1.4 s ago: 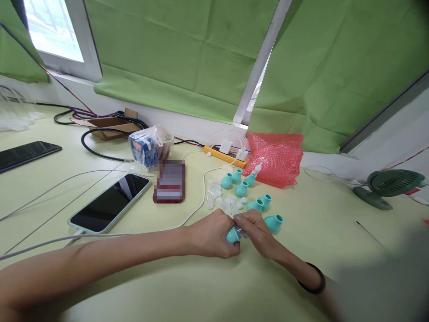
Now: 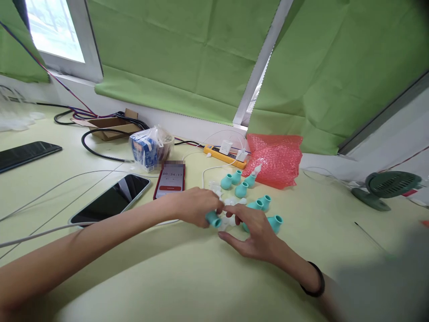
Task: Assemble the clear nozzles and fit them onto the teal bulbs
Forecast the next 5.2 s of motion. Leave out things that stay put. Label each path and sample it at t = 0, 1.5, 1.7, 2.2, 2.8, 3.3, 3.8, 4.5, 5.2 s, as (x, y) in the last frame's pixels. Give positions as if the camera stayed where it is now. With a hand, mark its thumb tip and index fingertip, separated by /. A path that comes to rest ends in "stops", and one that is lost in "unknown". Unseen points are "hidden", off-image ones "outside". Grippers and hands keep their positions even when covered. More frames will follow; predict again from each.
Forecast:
teal bulb: (213, 219) (253, 222) stops
teal bulb: (250, 181) (256, 174) (268, 179) (243, 267) (239, 258) (241, 248) (242, 244) (240, 249) (242, 246)
clear nozzle: (255, 174) (265, 168) (292, 174) (263, 207) (228, 244) (236, 224) hidden hidden (235, 222)
white cone tip: (258, 168) (270, 164) (308, 172) (233, 234) hidden hidden hidden hidden hidden
left hand: (208, 223)/(218, 218) (220, 222)/(222, 219) (222, 224)/(221, 222) (246, 242)/(225, 237) (234, 196)/(225, 201) (233, 225)/(243, 220) (234, 222)/(224, 226) (227, 219)/(223, 224) (227, 221)/(228, 225)
right hand: (223, 233)/(224, 211) (262, 165)/(264, 168) (293, 171)/(295, 174) (223, 243)/(237, 254) (225, 262)/(228, 248) (238, 225)/(232, 228) (238, 221)/(235, 229) (234, 226)/(233, 233) (235, 225)/(234, 231)

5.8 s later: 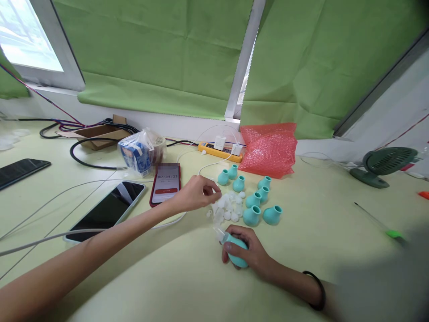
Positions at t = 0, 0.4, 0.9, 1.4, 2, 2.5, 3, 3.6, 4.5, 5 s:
teal bulb: (237, 251) (239, 264) (235, 267) (237, 277) (271, 210) (289, 188) (275, 201) stops
left hand: (219, 194)/(220, 198) (239, 240)/(221, 244) (239, 237)/(215, 251) (225, 199)/(213, 205) (209, 204)/(220, 202) (213, 196)/(220, 195) (220, 212)/(225, 194) (221, 217)/(229, 198) (218, 227)/(223, 202) (217, 211)/(225, 202)
right hand: (223, 243)/(226, 248) (228, 249)/(229, 261) (225, 265)/(222, 270) (229, 292)/(227, 282) (273, 208)/(267, 202) (284, 185)/(286, 182) (275, 196)/(276, 191) (219, 261)/(210, 234) (218, 249)/(216, 226) (220, 245)/(216, 217)

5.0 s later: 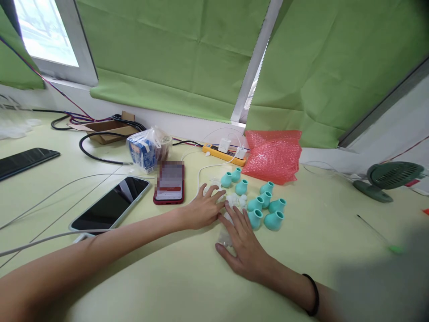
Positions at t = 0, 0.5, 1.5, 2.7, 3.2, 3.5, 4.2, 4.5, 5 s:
clear nozzle: hidden hidden (222, 271) (230, 228) (233, 227) (233, 227) (233, 225) (235, 223) (237, 223)
left hand: (220, 212)/(228, 203) (223, 212)/(227, 211) (214, 211)/(220, 207) (228, 222)/(233, 225) (229, 228)/(235, 225) (226, 227)/(233, 224) (200, 237)/(236, 212) (199, 257)/(237, 214) (193, 267)/(234, 213)
right hand: (222, 245)/(219, 218) (230, 240)/(230, 229) (228, 275)/(221, 264) (233, 232)/(233, 233) (234, 232)/(235, 231) (234, 232)/(234, 231) (240, 224)/(240, 229) stops

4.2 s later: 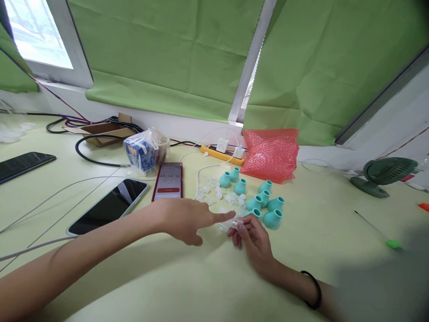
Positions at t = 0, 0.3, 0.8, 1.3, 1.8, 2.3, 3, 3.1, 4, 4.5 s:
teal bulb: (254, 215) (254, 215) (254, 215) (254, 215) (254, 215) (254, 215) (252, 216) (252, 219) (254, 220) (256, 225)
clear nozzle: (231, 224) (234, 223) (236, 223) (233, 228) (232, 229) (233, 228) (233, 215) (234, 214) (240, 212) (238, 216)
left hand: (199, 238)/(234, 212) (198, 258)/(235, 214) (192, 268)/(233, 213) (223, 230)/(231, 212) (236, 241)/(238, 237) (231, 237)/(243, 230) (236, 221)/(238, 210) (237, 218)/(236, 209) (238, 218)/(238, 209) (237, 224)/(235, 218)
right hand: (239, 224)/(238, 228) (241, 224)/(240, 226) (240, 224)/(239, 225) (236, 239)/(235, 226) (236, 240)/(235, 228) (237, 238)/(238, 226) (249, 216)/(254, 209) (253, 222)/(252, 215) (244, 223)/(242, 212) (248, 223)/(248, 220)

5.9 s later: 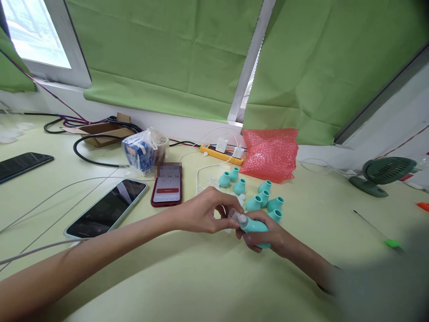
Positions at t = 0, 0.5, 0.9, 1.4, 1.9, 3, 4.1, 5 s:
teal bulb: (256, 230) (248, 225) (250, 225) (252, 227) (251, 233) (247, 233) (278, 192) (278, 192)
clear nozzle: (239, 217) (239, 210) (231, 217) (232, 218) (233, 219) (244, 215) (285, 182) (285, 183)
white cone tip: hidden (196, 225) (203, 226) (221, 212) (223, 213) (242, 204) (289, 177) (289, 179)
left hand: (240, 227)/(245, 223) (191, 223)/(204, 223) (197, 230)/(207, 229) (223, 220)/(228, 214) (225, 221)/(229, 220) (240, 207)/(246, 193) (202, 204)/(211, 206) (218, 205)/(228, 193)
right hand: (243, 238)/(241, 237) (239, 220)/(235, 219) (235, 227)/(232, 217) (237, 227)/(235, 216) (238, 230)/(236, 217) (240, 224)/(240, 192) (277, 179)/(285, 173) (268, 195)/(273, 192)

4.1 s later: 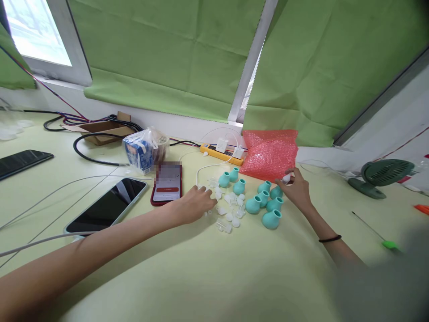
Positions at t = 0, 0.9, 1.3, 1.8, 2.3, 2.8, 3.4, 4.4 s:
clear nozzle: (224, 225) (224, 225) (224, 225) (225, 229) (217, 235) (218, 233) (220, 225) (223, 223)
left hand: (201, 204)/(210, 206) (218, 204)/(228, 193) (219, 210)/(216, 209) (218, 204)/(228, 201) (213, 208)/(214, 207) (212, 201)/(212, 201) (219, 212)/(219, 211) (227, 221)/(231, 221)
right hand: (277, 180)/(284, 174) (268, 195)/(273, 193) (230, 223)/(230, 213) (233, 236)/(233, 232) (224, 244)/(220, 237) (224, 242)/(223, 237) (227, 232)/(227, 228) (230, 230)/(230, 227)

